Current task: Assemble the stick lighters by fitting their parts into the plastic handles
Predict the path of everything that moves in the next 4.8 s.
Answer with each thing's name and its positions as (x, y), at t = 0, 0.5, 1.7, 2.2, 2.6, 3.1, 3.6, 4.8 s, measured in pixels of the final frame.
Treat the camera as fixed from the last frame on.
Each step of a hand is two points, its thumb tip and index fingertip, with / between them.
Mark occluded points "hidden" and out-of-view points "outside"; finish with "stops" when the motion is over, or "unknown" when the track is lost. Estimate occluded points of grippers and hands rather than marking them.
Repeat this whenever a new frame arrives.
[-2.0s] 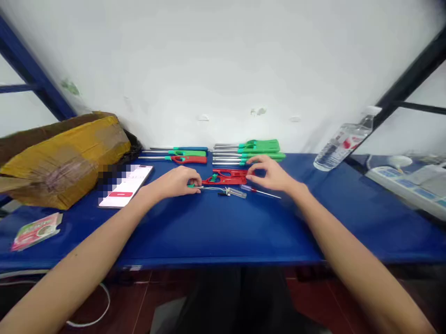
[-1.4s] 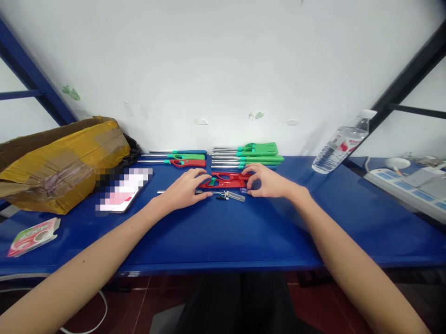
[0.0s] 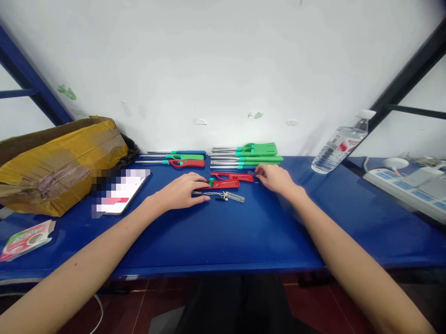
left hand: (209, 198)/(211, 188) (212, 199)/(215, 179) (210, 185)/(211, 172) (207, 181)/(206, 168) (210, 194)/(209, 174) (207, 196)/(209, 194) stops
right hand: (261, 175)/(257, 174) (233, 193)/(231, 189) (230, 196)/(229, 196) (230, 196)/(229, 196) (230, 195)/(229, 196) (230, 193)/(232, 194) (231, 195)/(230, 194) (233, 197)/(232, 195)

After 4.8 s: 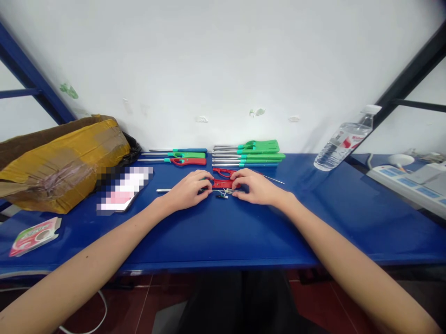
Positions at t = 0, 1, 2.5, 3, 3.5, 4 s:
right hand: (234, 195)/(234, 193) (234, 194)/(234, 192) (235, 182)/(233, 184) (235, 182)/(233, 184) (236, 184)/(229, 180) (236, 186)/(227, 181)

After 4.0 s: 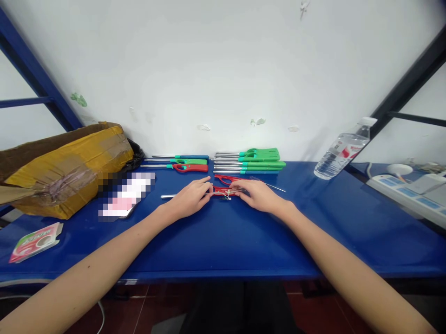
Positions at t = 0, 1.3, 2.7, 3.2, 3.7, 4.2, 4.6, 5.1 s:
right hand: (238, 193)/(229, 188) (236, 192)/(229, 189) (233, 183)/(229, 184) (234, 191)/(228, 187) (233, 191)/(227, 189) stops

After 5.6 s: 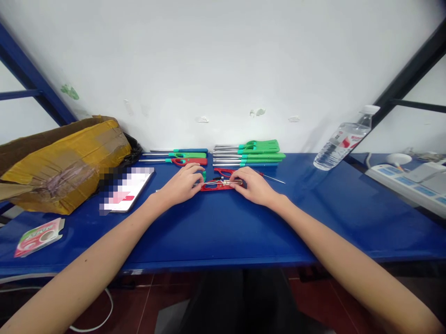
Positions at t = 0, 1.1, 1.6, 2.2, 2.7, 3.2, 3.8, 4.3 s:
left hand: (203, 183)/(203, 187) (208, 193)/(203, 192) (207, 190)/(208, 188) (212, 196)/(215, 187) (214, 199)/(217, 187) (207, 180)/(208, 178) (211, 190)/(211, 187) (211, 190)/(211, 192)
right hand: (233, 185)/(231, 184) (234, 186)/(230, 185) (245, 176)/(241, 175) (261, 176)/(261, 176) (265, 180)/(262, 182) (251, 175)/(249, 177) (243, 180)/(246, 180) (230, 190)/(227, 188)

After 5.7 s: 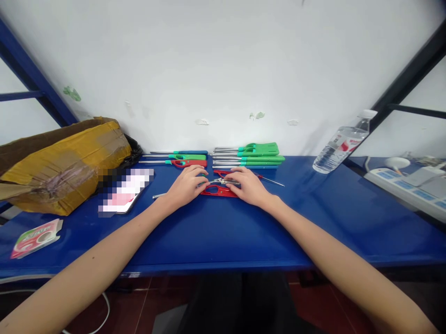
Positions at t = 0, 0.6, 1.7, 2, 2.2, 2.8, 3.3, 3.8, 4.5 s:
red plastic handle half: (222, 192) (222, 192) (225, 187) (224, 180) stops
red plastic handle half: (226, 173) (232, 175) (231, 167) (228, 171) (227, 175) (223, 193) stops
lighter mechanism with metal tube and clear tank: (209, 183) (207, 184) (208, 179) (208, 175) (203, 178) (202, 179) (204, 174) (205, 174) (207, 192)
left hand: (210, 184)/(208, 186) (208, 184)/(207, 186) (212, 192)/(210, 192) (211, 186)/(210, 186) (206, 186)/(207, 184) (195, 182)/(195, 183) (201, 176)/(200, 176) (202, 178)/(202, 178) (203, 195)/(206, 195)
right hand: (228, 185)/(224, 181) (244, 177)/(241, 178) (243, 173)/(241, 172) (241, 176)/(238, 175) (244, 181)/(242, 179) (230, 194)/(226, 189) (233, 179)/(227, 172) (228, 175)/(226, 175) (239, 191)/(233, 190)

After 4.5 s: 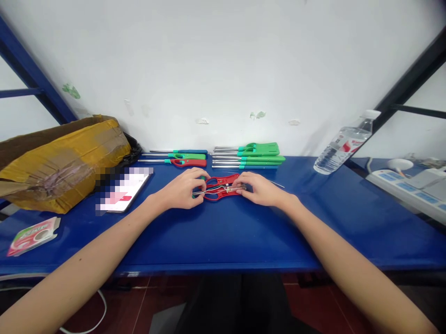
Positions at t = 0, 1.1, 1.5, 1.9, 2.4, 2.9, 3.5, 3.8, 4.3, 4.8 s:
left hand: (202, 195)/(205, 195) (212, 194)/(214, 195) (211, 191)/(211, 193) (209, 189)/(210, 189) (209, 189)/(209, 190) (210, 187)/(209, 190) (212, 187)/(212, 191) (213, 191)/(213, 193) (211, 200)/(211, 194) (208, 191)/(206, 195)
right hand: (239, 190)/(233, 189) (239, 187)/(234, 189) (239, 191)/(236, 190) (240, 190)/(235, 188) (238, 191)/(234, 192) (241, 188)/(232, 186) (236, 184)/(230, 179) (233, 186)/(229, 187) (232, 187)/(228, 187) (236, 189)/(231, 181)

